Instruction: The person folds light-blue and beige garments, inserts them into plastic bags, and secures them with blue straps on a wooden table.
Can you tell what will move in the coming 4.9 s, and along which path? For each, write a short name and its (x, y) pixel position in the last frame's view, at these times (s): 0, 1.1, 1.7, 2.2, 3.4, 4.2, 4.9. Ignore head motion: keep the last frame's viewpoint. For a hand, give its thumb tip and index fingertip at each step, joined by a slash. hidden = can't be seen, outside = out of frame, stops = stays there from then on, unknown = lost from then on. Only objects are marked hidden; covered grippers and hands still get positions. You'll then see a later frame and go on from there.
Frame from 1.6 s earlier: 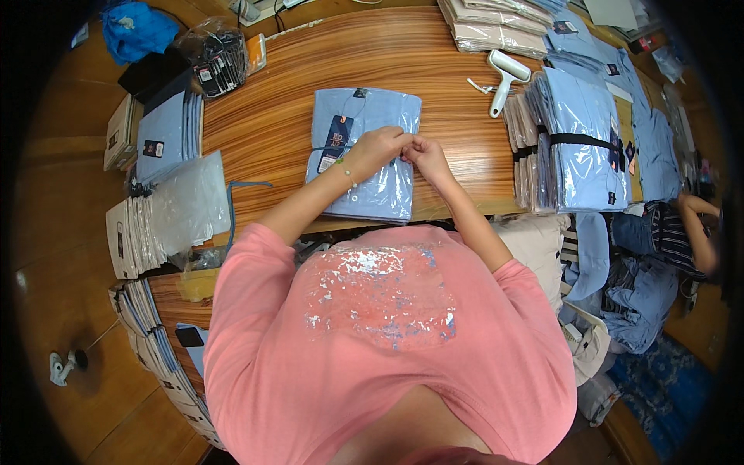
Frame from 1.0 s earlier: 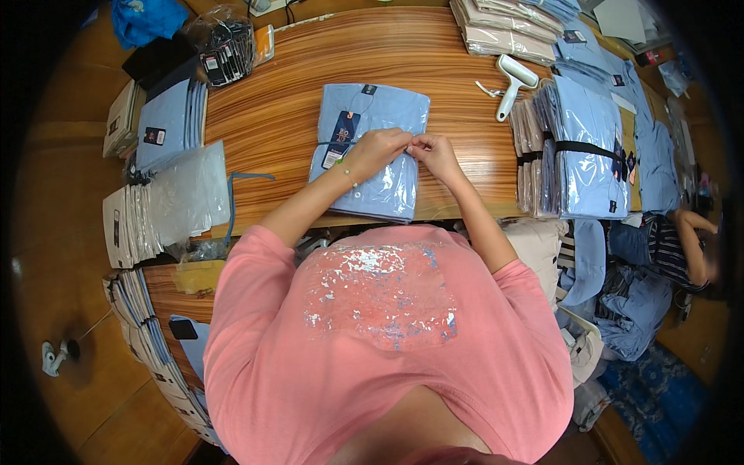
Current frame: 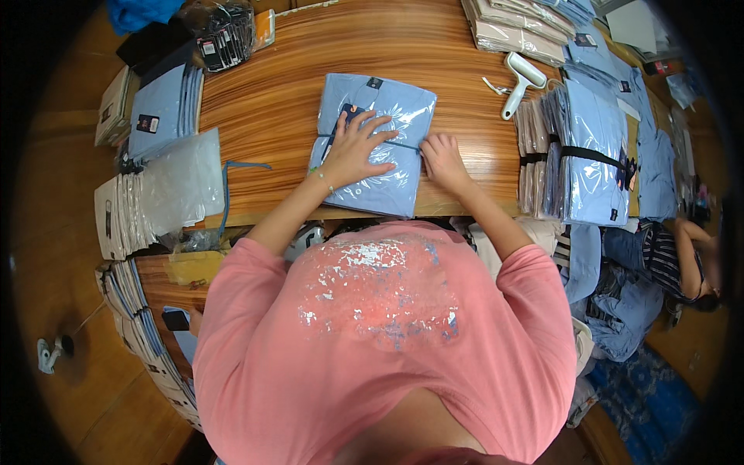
stack of bagged light-blue shirts: (374, 144) (374, 134) (377, 134) (384, 151) (385, 279) (363, 175) hidden
blue fabric strap: (393, 143) hidden hidden (385, 148) (385, 276) hidden hidden
left hand: (390, 165)/(395, 133) (296, 172)/(279, 121) (305, 178)/(277, 132) (339, 150)/(340, 151) (363, 294)/(369, 293) (348, 186)/(334, 187) (407, 253)/(397, 251)
right hand: (423, 154)/(422, 147) (442, 155)/(462, 98) (436, 170)/(451, 109) (414, 124)/(413, 134) (384, 258)/(389, 256) (389, 156)/(390, 158) (387, 257)/(384, 257)

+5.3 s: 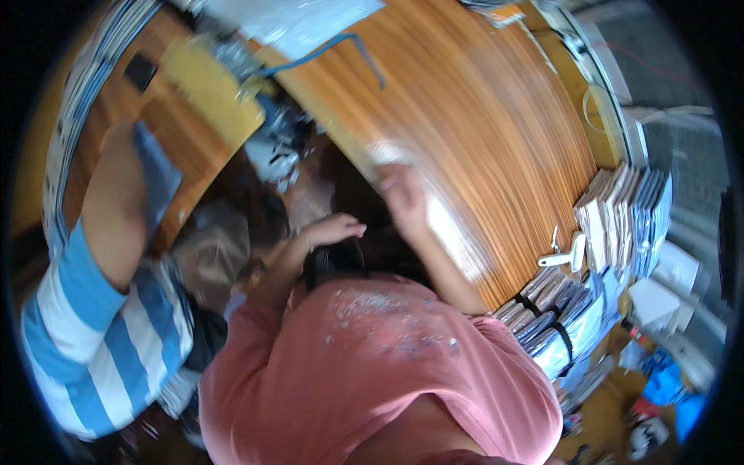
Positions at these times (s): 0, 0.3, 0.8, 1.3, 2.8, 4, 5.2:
beige shirt: (464, 369) (464, 369) (464, 369) (464, 369) (464, 369) (446, 407) outside
left hand: (363, 219)/(353, 225) (382, 243)/(374, 240) (301, 221)/(299, 219) (306, 221)/(305, 222) (400, 196)/(402, 193) (446, 387)/(447, 391) outside
right hand: (389, 187)/(386, 173) (450, 158)/(465, 141) (451, 156)/(466, 139) (447, 157)/(463, 141) (423, 265)/(428, 252) (443, 382)/(443, 387) outside

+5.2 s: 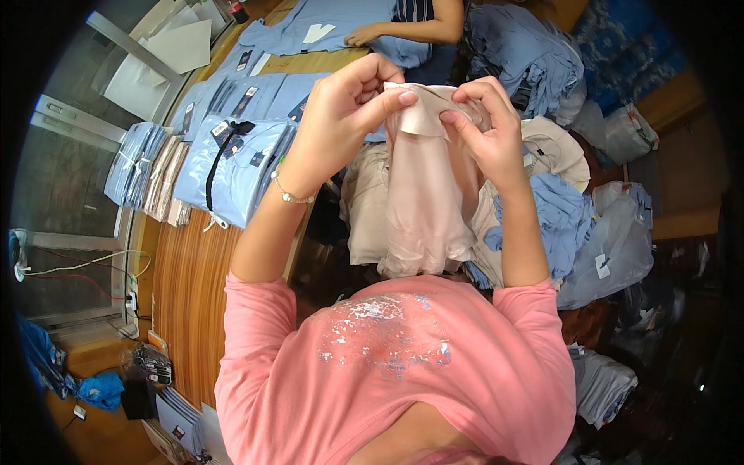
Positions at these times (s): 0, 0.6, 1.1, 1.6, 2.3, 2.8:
beige shirt: (428, 180) (389, 191) (395, 219) (396, 233) stops
left hand: (413, 95)/(399, 97) (371, 118)/(362, 119) (371, 203)/(367, 195) (380, 224)/(377, 217) (378, 249)/(378, 241) (392, 254)/(393, 249)
right hand: (445, 116)/(458, 104) (382, 154)/(377, 142) (407, 193)/(408, 186) (414, 218)/(413, 214) (421, 243)/(421, 238) (397, 216)/(389, 211)

